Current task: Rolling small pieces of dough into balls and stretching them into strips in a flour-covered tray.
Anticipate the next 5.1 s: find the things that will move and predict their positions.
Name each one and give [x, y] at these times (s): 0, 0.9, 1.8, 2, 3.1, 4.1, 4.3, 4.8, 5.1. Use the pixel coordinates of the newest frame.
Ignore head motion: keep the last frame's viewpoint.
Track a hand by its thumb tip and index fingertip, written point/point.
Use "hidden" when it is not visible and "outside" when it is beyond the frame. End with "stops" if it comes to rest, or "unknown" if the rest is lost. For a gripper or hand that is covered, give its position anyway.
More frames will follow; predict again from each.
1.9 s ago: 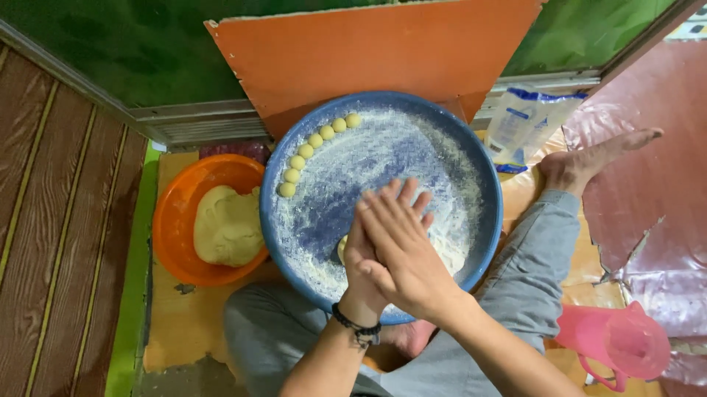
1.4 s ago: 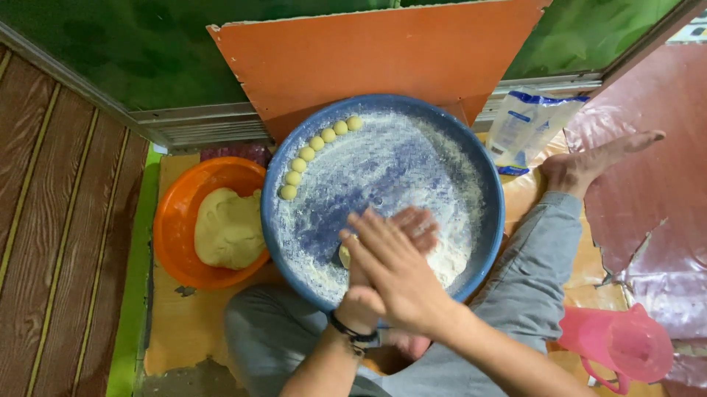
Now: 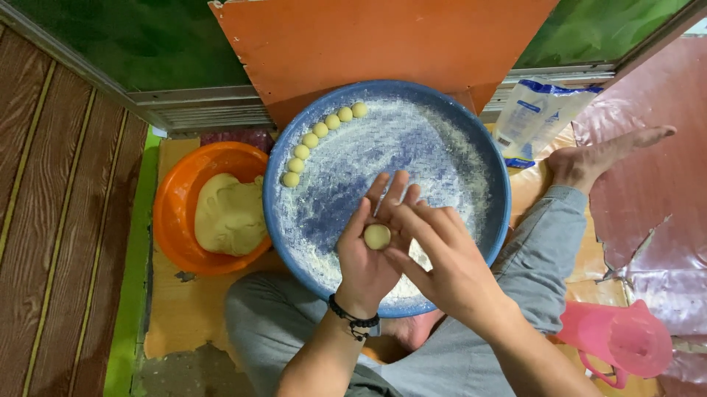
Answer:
small yellow dough ball: [377, 236] [367, 228] [374, 104] [375, 103] [384, 122] stops
irregular lump of dough: [350, 244] [350, 244] [350, 244] [350, 244] hidden [375, 237] [387, 249] [351, 223] [352, 233]
left hand: [364, 201]/[383, 175] [351, 205]/[384, 188] [357, 282]/[371, 279] [359, 281]/[374, 279] [359, 177]/[353, 147] [373, 238]/[372, 223] [383, 244]/[384, 234] [362, 223]/[356, 208] [364, 229]/[360, 212]
right hand: [386, 249]/[387, 201] [369, 243]/[360, 223] [371, 117]/[379, 97] [378, 111]/[374, 95] [404, 182]/[383, 146] [377, 242]/[372, 224] [390, 248]/[387, 236] [431, 227]/[421, 218] [457, 215]/[456, 263]

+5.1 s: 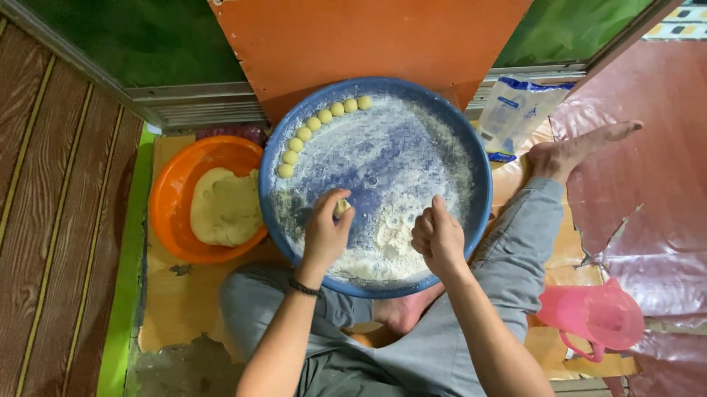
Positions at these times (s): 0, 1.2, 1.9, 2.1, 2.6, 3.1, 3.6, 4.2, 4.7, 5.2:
small flat piece of dough: hidden hidden [394, 204] [389, 203] [383, 204] [390, 206] [386, 213] [385, 209] [376, 204] [377, 199]
left hand: [352, 207]/[350, 191] [395, 244]/[390, 213] [387, 196]/[399, 210] [394, 206]/[393, 214] [388, 198]/[391, 210] [391, 219]/[394, 210] [378, 201]/[386, 214] [384, 202]/[384, 197] [375, 203]/[374, 196] [374, 204]/[373, 199]
right hand: [438, 193]/[436, 236] [384, 221]/[386, 231] [399, 205]/[400, 195] [397, 197]/[396, 189] [390, 192]/[389, 188] [390, 196]/[390, 185] [389, 209]/[387, 200] [387, 205]/[385, 195] [375, 210]/[375, 197] [378, 201]/[379, 182]

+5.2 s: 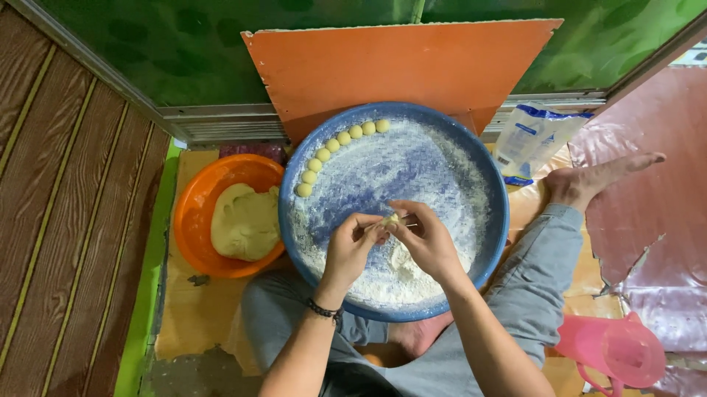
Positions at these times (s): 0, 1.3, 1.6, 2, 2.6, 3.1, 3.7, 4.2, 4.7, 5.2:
small flat piece of dough: [388, 222] [378, 225] [384, 229] [384, 230] [377, 237] [345, 221] [370, 227] [382, 236] [394, 246] [402, 235]
left hand: [385, 226]/[384, 221] [374, 231]/[378, 231] [385, 235]/[388, 233] [378, 235]/[382, 239] [373, 232]/[379, 224] [340, 219]/[344, 206] [376, 238]/[371, 213] [398, 244]/[388, 220] [397, 251]/[406, 260] [400, 251]/[416, 252]
right hand: [388, 224]/[390, 204] [386, 233]/[387, 210] [392, 225]/[389, 218] [385, 236]/[384, 225] [383, 240]/[382, 224] [389, 234]/[388, 221] [380, 232]/[380, 220] [394, 235]/[393, 225] [403, 238]/[397, 226] [402, 226]/[400, 207]

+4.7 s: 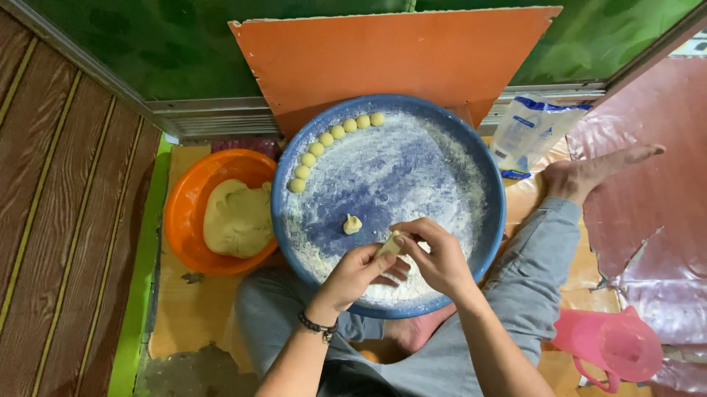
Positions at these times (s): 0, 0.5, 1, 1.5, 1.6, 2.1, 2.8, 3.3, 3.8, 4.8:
small flat piece of dough: [390, 246] [397, 235] [396, 239] [397, 233] [394, 235] [389, 242] [392, 237] [381, 241] [390, 244] [395, 227]
left hand: [393, 251]/[402, 259] [396, 251]/[412, 252] [396, 252]/[411, 249] [394, 251]/[409, 248] [392, 248]/[408, 245] [376, 234]/[403, 242] [384, 229]/[392, 216] [387, 241]/[386, 234] [387, 243]/[383, 237] [382, 235]/[376, 226]
right hand: [398, 238]/[393, 226] [397, 226]/[395, 206] [399, 226]/[398, 219] [394, 234]/[392, 213] [400, 226]/[392, 217] [398, 235]/[390, 225] [390, 245]/[391, 228] [392, 248]/[388, 232] [391, 255]/[389, 237] [410, 225]/[414, 218]

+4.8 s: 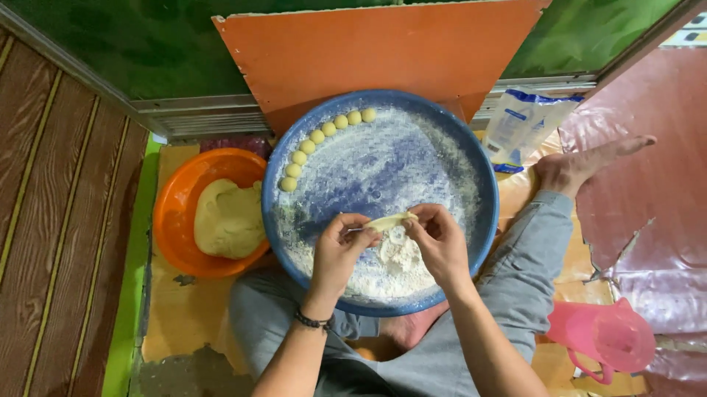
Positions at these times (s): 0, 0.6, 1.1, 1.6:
left hand: [376, 231]/[369, 222] [390, 231]/[385, 222] [387, 233]/[381, 220] [389, 237]/[377, 214]
right hand: [404, 220]/[408, 213] [393, 231]/[392, 218] [401, 223]/[409, 209] [398, 233]/[391, 221]

